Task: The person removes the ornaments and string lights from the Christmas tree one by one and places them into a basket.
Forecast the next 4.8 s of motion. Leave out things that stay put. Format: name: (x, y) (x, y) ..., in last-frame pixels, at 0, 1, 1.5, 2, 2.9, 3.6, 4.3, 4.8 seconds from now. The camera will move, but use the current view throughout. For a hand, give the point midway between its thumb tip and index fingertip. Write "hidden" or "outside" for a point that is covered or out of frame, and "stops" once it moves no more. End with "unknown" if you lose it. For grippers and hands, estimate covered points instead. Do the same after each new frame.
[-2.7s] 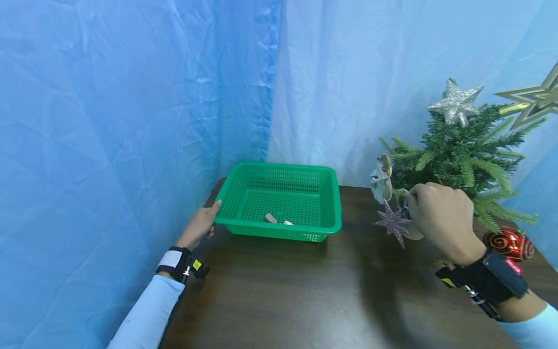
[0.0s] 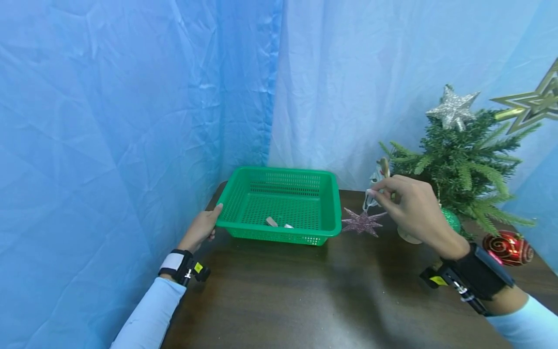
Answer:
pink glitter star ornament: (362, 223) (354, 217) (346, 213) (339, 212) (325, 212) (320, 215) (311, 216) (302, 218)
right hand: (368, 194) (357, 184) (350, 181) (343, 179) (329, 181) (321, 184) (311, 186) (301, 191)

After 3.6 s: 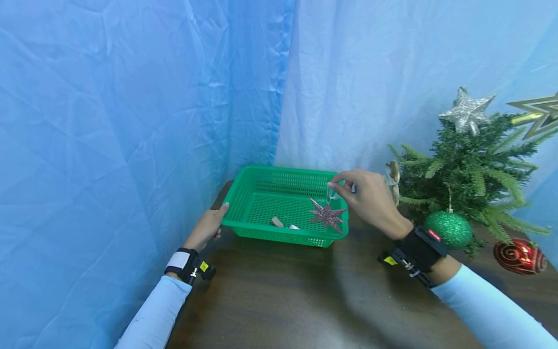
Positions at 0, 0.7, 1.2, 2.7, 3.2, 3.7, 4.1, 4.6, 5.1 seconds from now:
pink glitter star ornament: (327, 216) (319, 217) (309, 219) (289, 222) (280, 223) hidden hidden hidden hidden
right hand: (329, 185) (319, 187) (309, 191) (285, 199) (273, 205) (264, 217) (298, 217) (398, 161) (401, 162)

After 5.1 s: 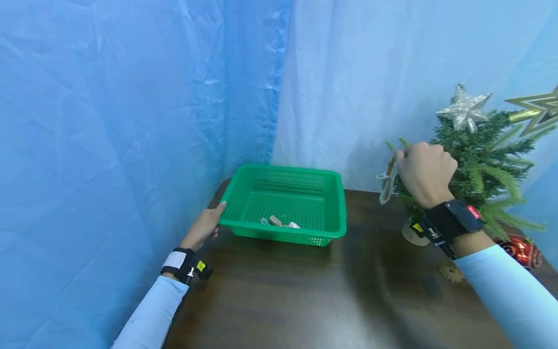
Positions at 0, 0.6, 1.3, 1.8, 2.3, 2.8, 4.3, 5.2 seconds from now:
white snowman ornament with brown hat: (388, 181) (391, 176) (385, 169) (377, 173) (375, 180) (372, 182) (343, 193) (333, 193)
right hand: (400, 160) (407, 139) (395, 132) (385, 136) (380, 145) (376, 151) (346, 163) (333, 165)

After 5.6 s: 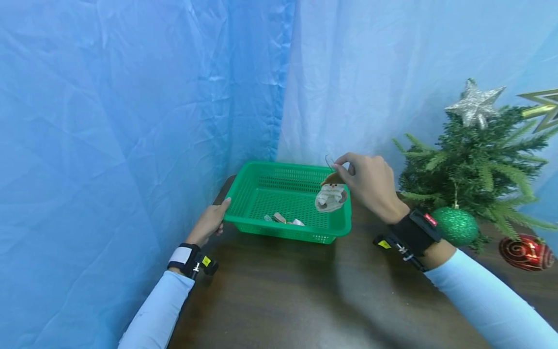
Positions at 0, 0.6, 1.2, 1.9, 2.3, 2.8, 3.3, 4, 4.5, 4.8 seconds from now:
white snowman ornament with brown hat: (331, 194) (325, 196) (320, 199) (321, 202) (323, 205) (318, 213) (315, 216) (319, 224) stops
right hand: (333, 165) (325, 168) (320, 172) (320, 178) (320, 183) (316, 191) (313, 195) (432, 190) (453, 197) (458, 185)

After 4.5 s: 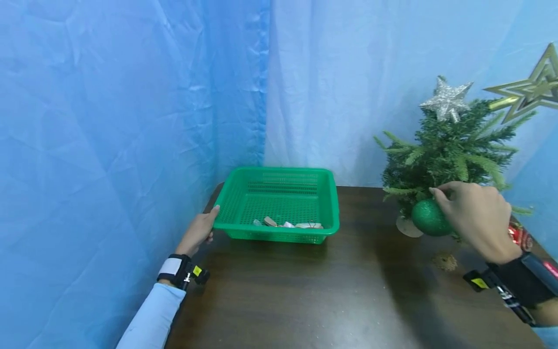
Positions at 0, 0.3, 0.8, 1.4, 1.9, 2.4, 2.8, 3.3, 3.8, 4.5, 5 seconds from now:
green glitter ball ornament: (431, 216) (430, 211) (424, 194) (431, 215) (430, 215) (430, 215) (430, 215) (432, 208) (420, 204) (419, 212) (412, 206)
right hand: (431, 190) (435, 179) (441, 165) (434, 177) (437, 175) (435, 173) (432, 173) (441, 164) (433, 164) (438, 169) (422, 166)

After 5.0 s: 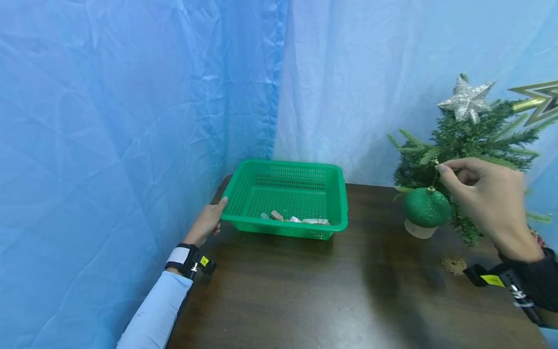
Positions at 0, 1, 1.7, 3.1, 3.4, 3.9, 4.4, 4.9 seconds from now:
green glitter ball ornament: (427, 207) (384, 202) (362, 200) (346, 200) (340, 201) (333, 202) (327, 203) (318, 205)
right hand: (439, 167) (396, 166) (374, 163) (349, 168) (345, 168) (337, 169) (328, 171) (319, 175)

